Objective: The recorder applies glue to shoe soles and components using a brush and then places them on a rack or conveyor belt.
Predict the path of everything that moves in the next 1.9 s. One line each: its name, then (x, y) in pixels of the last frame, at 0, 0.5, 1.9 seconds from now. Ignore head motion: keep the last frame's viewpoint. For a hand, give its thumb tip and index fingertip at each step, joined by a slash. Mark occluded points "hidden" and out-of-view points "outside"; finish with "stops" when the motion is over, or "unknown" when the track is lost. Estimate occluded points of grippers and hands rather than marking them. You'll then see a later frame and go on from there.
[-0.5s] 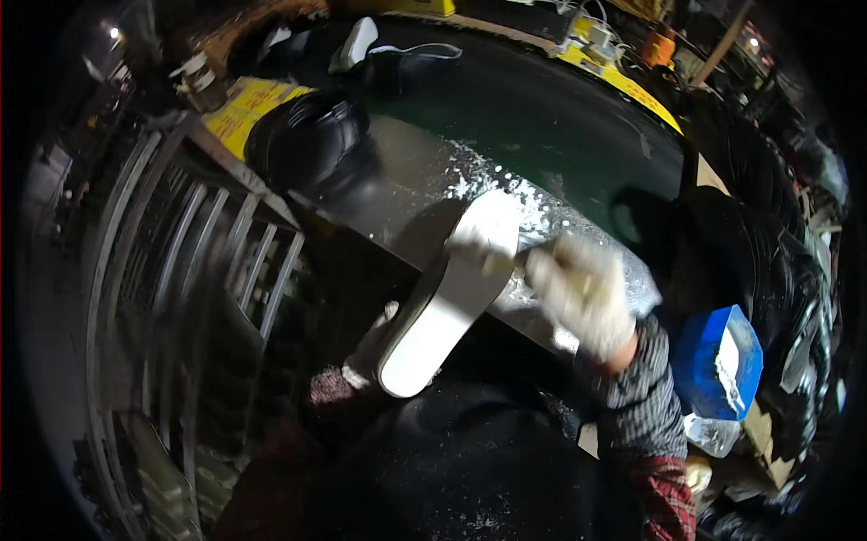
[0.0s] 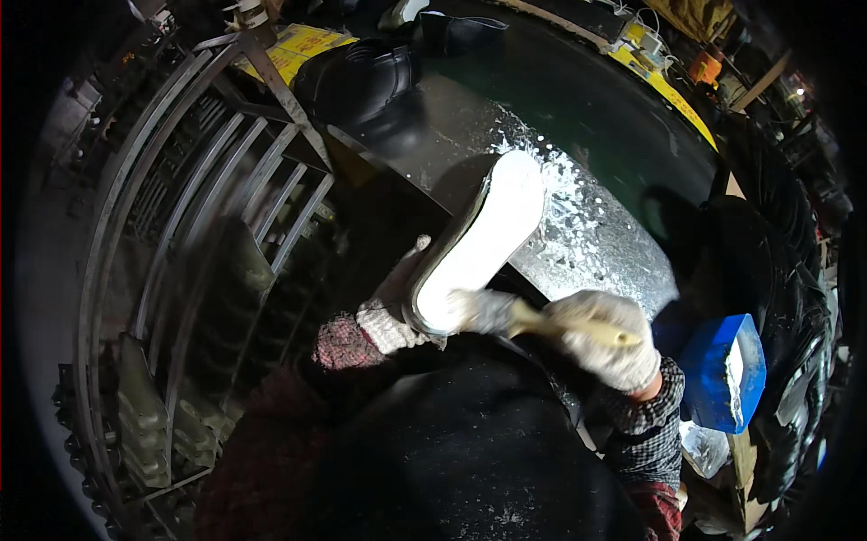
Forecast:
black boot with white sole: (474, 243) (461, 249) (574, 186)
wooden-handled glue brush: (539, 321) (600, 198) (779, 380)
left hand: (425, 236)/(471, 249) (410, 251)/(451, 271) (485, 236)/(517, 215)
right hand: (569, 339)/(563, 315) (621, 221)/(618, 208) (779, 401)/(782, 395)

